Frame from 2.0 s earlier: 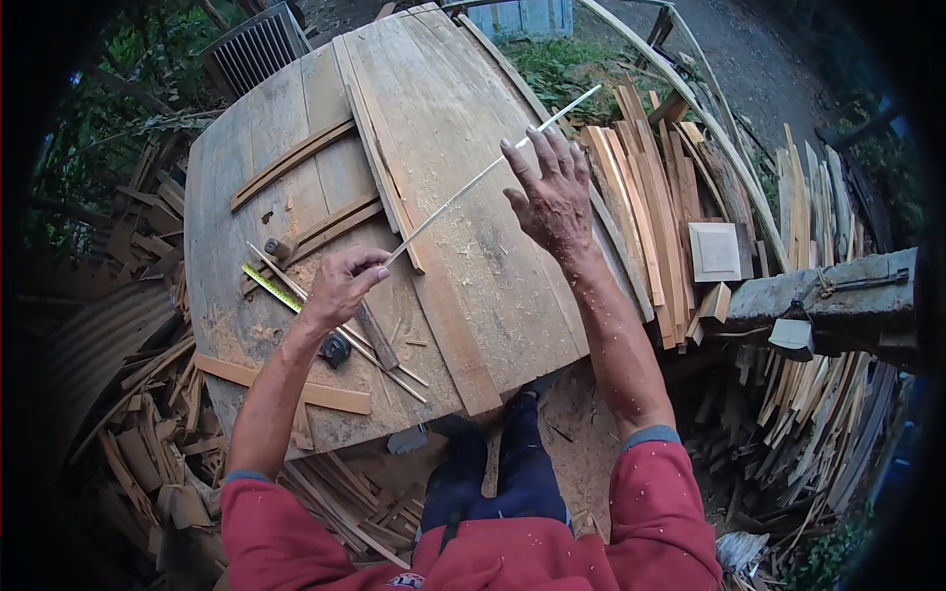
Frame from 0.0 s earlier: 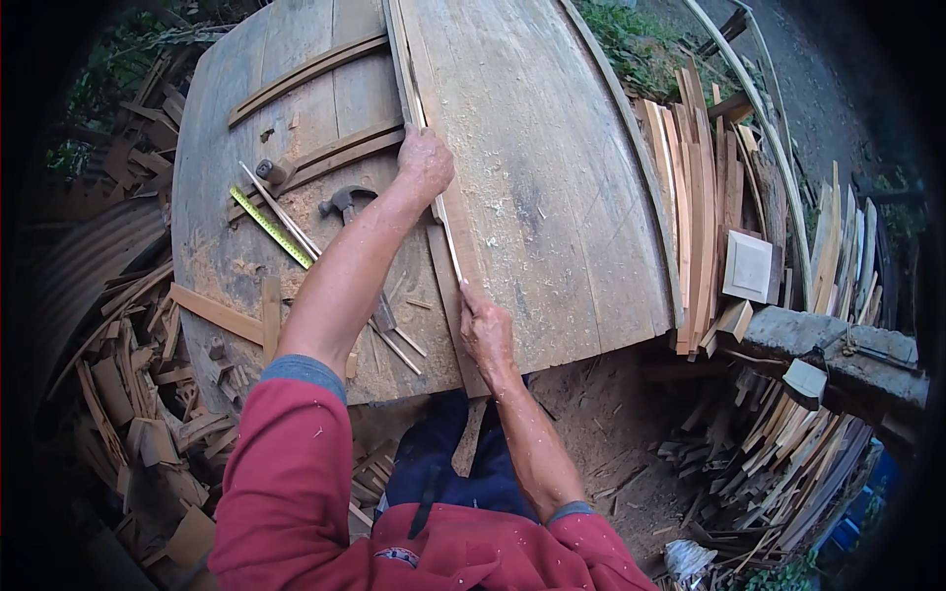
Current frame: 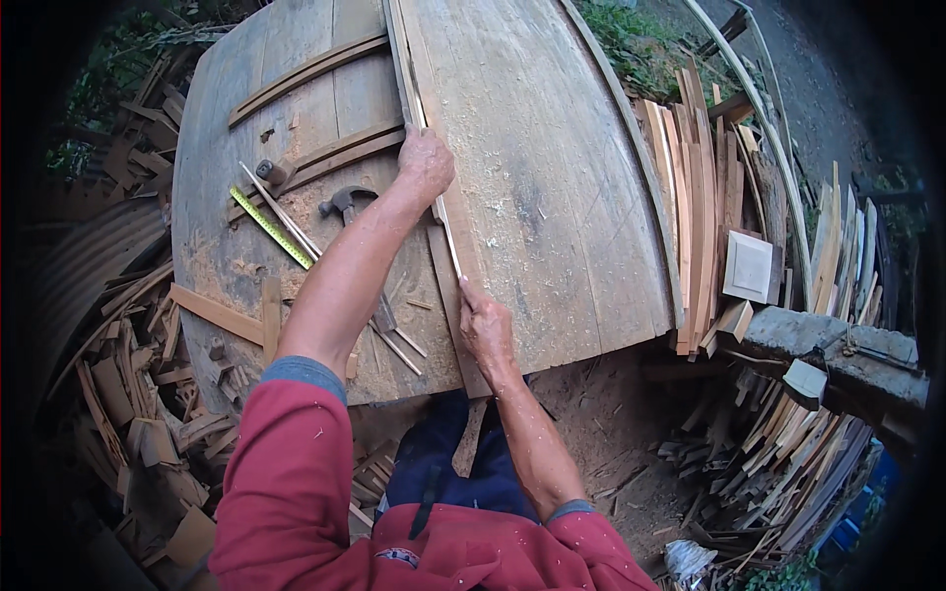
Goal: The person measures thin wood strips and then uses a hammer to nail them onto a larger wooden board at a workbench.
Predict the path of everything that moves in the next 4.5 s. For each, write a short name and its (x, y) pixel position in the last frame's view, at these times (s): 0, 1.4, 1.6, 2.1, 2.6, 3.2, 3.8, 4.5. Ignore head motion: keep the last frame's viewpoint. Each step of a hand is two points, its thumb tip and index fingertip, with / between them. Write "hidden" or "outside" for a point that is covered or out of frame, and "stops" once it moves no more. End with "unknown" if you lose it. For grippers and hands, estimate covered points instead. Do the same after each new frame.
short pale thin wood strip: (430, 163) (422, 121) (420, 110) (415, 96) (416, 92) (359, 135) (318, 247) (325, 260)
left hand: (440, 168)/(433, 164) (433, 161)/(424, 159) (434, 165)/(425, 163) (440, 182)/(431, 176) (437, 162)/(428, 156) (379, 222)/(368, 197) (414, 467)/(417, 463) (513, 514)/(510, 510)
right hand: (467, 302)/(463, 281) (454, 267)/(451, 252) (451, 245)/(447, 231) (450, 223)/(441, 209) (447, 198)/(440, 186) (424, 264)/(416, 238) (414, 349)/(408, 323) (390, 299)/(390, 276)

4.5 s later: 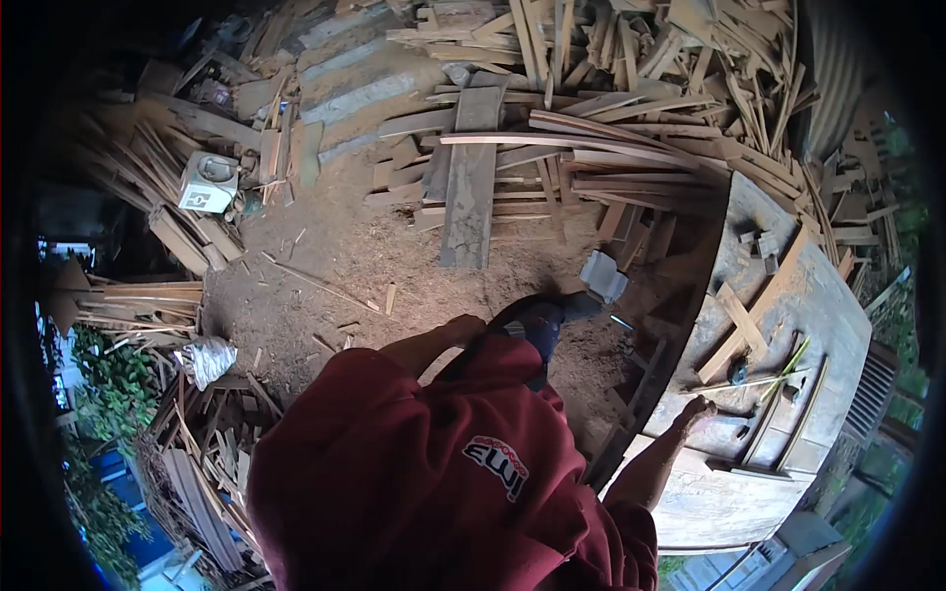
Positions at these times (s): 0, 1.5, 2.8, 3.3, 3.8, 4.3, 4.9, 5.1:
long tan thin wood strip: (321, 284) (321, 284) (229, 245) (235, 135) (335, 232) (364, 312) (596, 487) (631, 477)
left hand: (478, 339)/(480, 334) (370, 324)/(378, 326) (245, 279)/(249, 269) (220, 255)/(228, 250) (198, 210)/(199, 200) (316, 13)/outside (661, 497)/(688, 480) (670, 489)/(693, 479)
right hand: (703, 394)/(710, 399) (399, 270)/(398, 264) (302, 250)/(302, 248) (180, 156)/(172, 159) (292, 267)/(286, 249) (358, 397)/(373, 391) (420, 463)/(436, 470) (450, 447)/(464, 453)

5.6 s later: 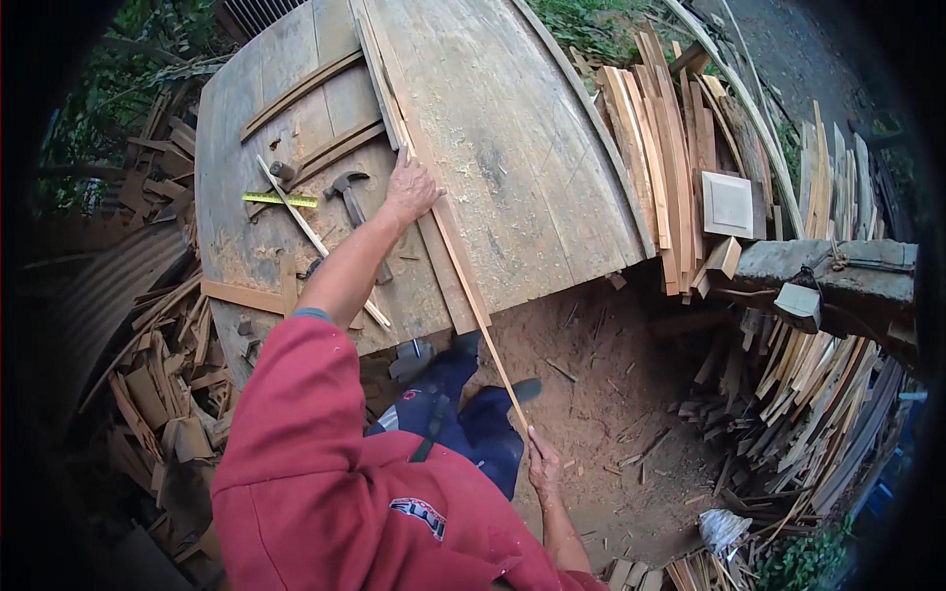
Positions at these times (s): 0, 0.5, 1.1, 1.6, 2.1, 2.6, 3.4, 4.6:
long tan thin wood strip: (451, 248) (442, 219) (431, 202) (425, 191) (421, 173) (414, 151) (412, 131) (399, 109)
left hand: (444, 193)/(422, 184) (445, 166)/(420, 157) (437, 148)/(413, 144) (432, 144)/(413, 141) (426, 142)/(416, 139) stops
right hand: (532, 445)/(531, 430) (521, 422)/(522, 405) (509, 407)/(508, 390) (500, 389)/(499, 372) (491, 361)/(489, 343) (478, 329)/(478, 311) (463, 284)/(464, 269) (442, 224)/(440, 211)

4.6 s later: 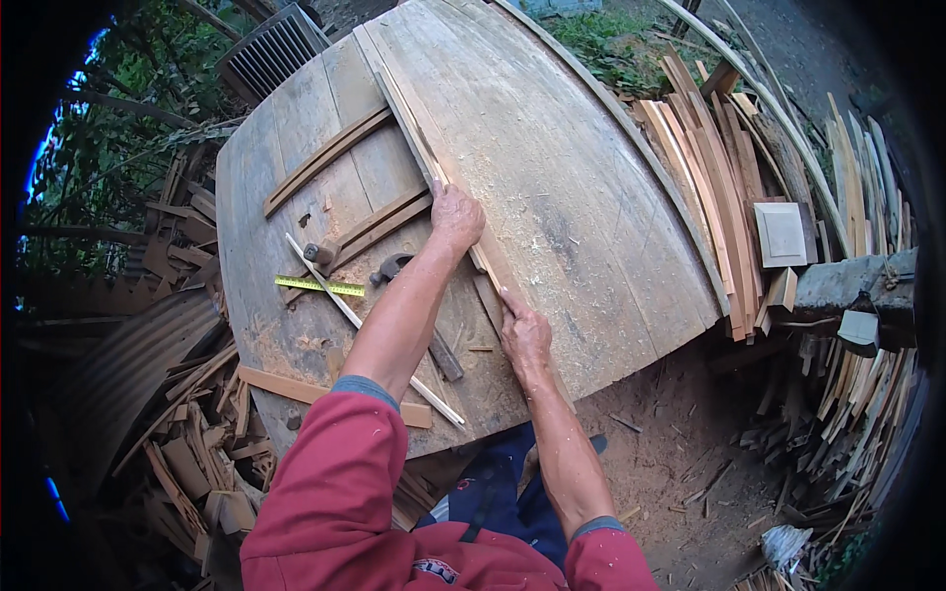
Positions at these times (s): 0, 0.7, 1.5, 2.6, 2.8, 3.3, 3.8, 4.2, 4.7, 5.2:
long tan thin wood strip: (440, 177) (449, 198) (472, 242) (454, 198) (450, 187) (441, 175) (442, 159) (453, 201) (444, 184) (435, 163)
right hand: (508, 307)/(504, 292) (518, 332)/(515, 311) (559, 417)/(556, 397) (531, 350)/(529, 334) (524, 336)/(521, 320) (509, 304)/(504, 290) (501, 277)/(496, 261) (525, 345)/(520, 329) (511, 314)/(505, 302) (495, 278)/(491, 274)

